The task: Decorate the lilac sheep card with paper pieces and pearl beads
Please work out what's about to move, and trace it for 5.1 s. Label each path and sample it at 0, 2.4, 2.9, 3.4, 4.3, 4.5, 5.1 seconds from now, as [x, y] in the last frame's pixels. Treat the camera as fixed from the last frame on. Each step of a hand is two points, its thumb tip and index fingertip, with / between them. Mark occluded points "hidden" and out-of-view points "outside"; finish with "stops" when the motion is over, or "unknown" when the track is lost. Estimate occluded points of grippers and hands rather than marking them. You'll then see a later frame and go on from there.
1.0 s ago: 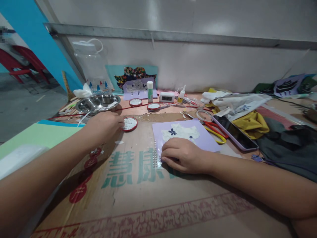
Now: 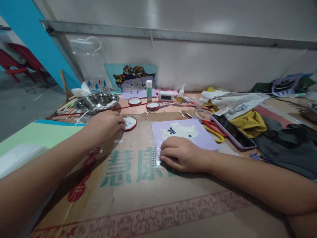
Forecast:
right hand: [161, 158]/[162, 160] [161, 158]/[161, 160] [161, 159]/[162, 160] [160, 159]/[161, 160] [161, 159]/[162, 161] [160, 159]/[162, 161] [162, 149]/[160, 145]

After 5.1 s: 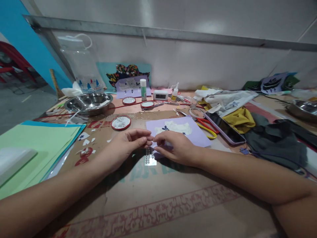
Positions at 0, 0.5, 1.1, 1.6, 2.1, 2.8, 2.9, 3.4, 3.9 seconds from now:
tiny white paper piece: [151, 141] hidden hidden [157, 142] [156, 145] stops
left hand: [151, 139]/[149, 134] [157, 143]/[159, 133] [157, 145]/[158, 148] [156, 143]/[156, 149] [156, 144]/[154, 154] [154, 145]/[153, 155] [153, 146]/[153, 155] [157, 143]/[160, 144] [157, 145]/[157, 149]

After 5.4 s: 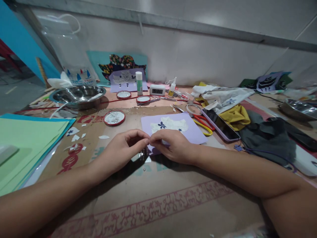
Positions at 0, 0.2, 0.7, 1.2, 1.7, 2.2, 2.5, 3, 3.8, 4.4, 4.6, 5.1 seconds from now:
left hand: [151, 140]/[151, 143] [149, 154]/[150, 155] [144, 162]/[149, 167] [145, 165]/[142, 167] [142, 172]/[139, 176] [129, 160]/[126, 167] [129, 165]/[131, 172] [116, 138]/[121, 144] [123, 134]/[121, 137] [120, 133]/[120, 138] [119, 132]/[120, 139] [148, 136]/[146, 141]

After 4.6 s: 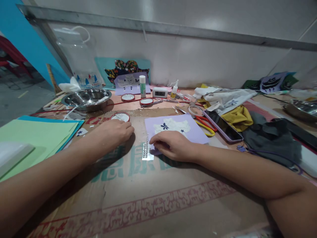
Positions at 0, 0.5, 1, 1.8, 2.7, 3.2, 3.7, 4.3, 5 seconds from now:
left hand: [124, 133]/[125, 139] [151, 136]/[150, 141] [153, 140]/[153, 143] [152, 141]/[152, 146] [152, 140]/[153, 144] [153, 142]/[152, 147] [152, 141]/[154, 145] [155, 141]/[154, 144] [152, 143]/[152, 148]
right hand: [156, 145]/[150, 145] [153, 143]/[150, 142] [154, 142]/[152, 141] [153, 142]/[153, 142] [154, 140]/[152, 142] [153, 143]/[152, 142] [153, 142]/[150, 146] [155, 139]/[155, 140] [154, 143]/[149, 147]

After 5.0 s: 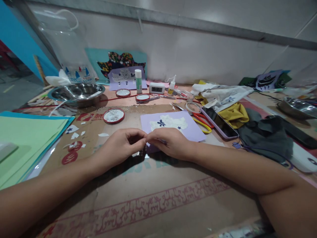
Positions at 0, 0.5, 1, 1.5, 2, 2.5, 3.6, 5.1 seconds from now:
left hand: [147, 141]/[147, 145] [146, 139]/[149, 142] [149, 138]/[151, 140] [148, 141]/[147, 145] [146, 144]/[145, 147] [147, 137]/[150, 140] [149, 136]/[149, 140] [151, 139]/[152, 141]
right hand: [149, 141]/[145, 144] [150, 139]/[147, 142] [151, 137]/[149, 137] [149, 141]/[148, 139] [147, 144]/[146, 142] [152, 138]/[148, 137] [150, 139]/[148, 137] [150, 137]/[151, 137]

